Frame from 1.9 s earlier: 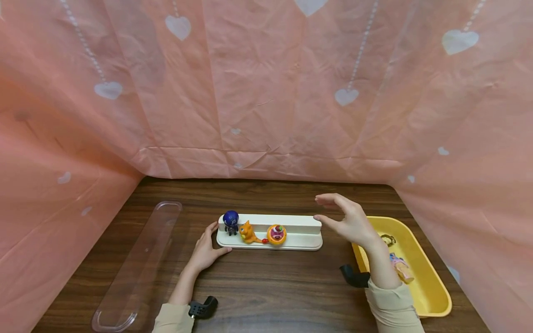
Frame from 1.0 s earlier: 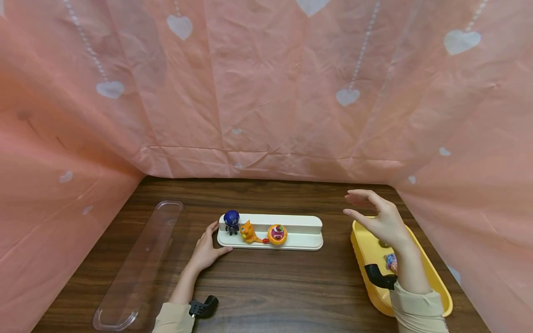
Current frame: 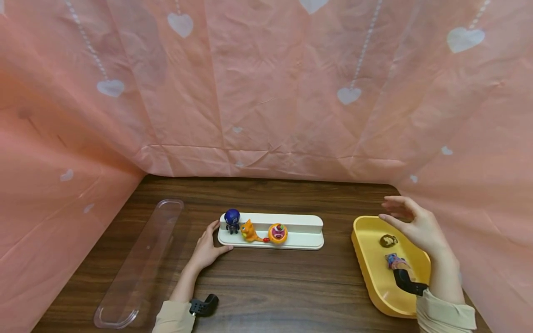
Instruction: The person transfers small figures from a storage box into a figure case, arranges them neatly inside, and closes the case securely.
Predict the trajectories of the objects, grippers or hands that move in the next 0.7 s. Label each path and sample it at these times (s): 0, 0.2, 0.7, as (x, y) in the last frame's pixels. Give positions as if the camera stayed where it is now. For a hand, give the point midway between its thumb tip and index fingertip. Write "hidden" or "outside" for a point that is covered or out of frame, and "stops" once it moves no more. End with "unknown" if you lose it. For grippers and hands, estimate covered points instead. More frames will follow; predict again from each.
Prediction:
right hand: (387, 207) (391, 211) (397, 225)

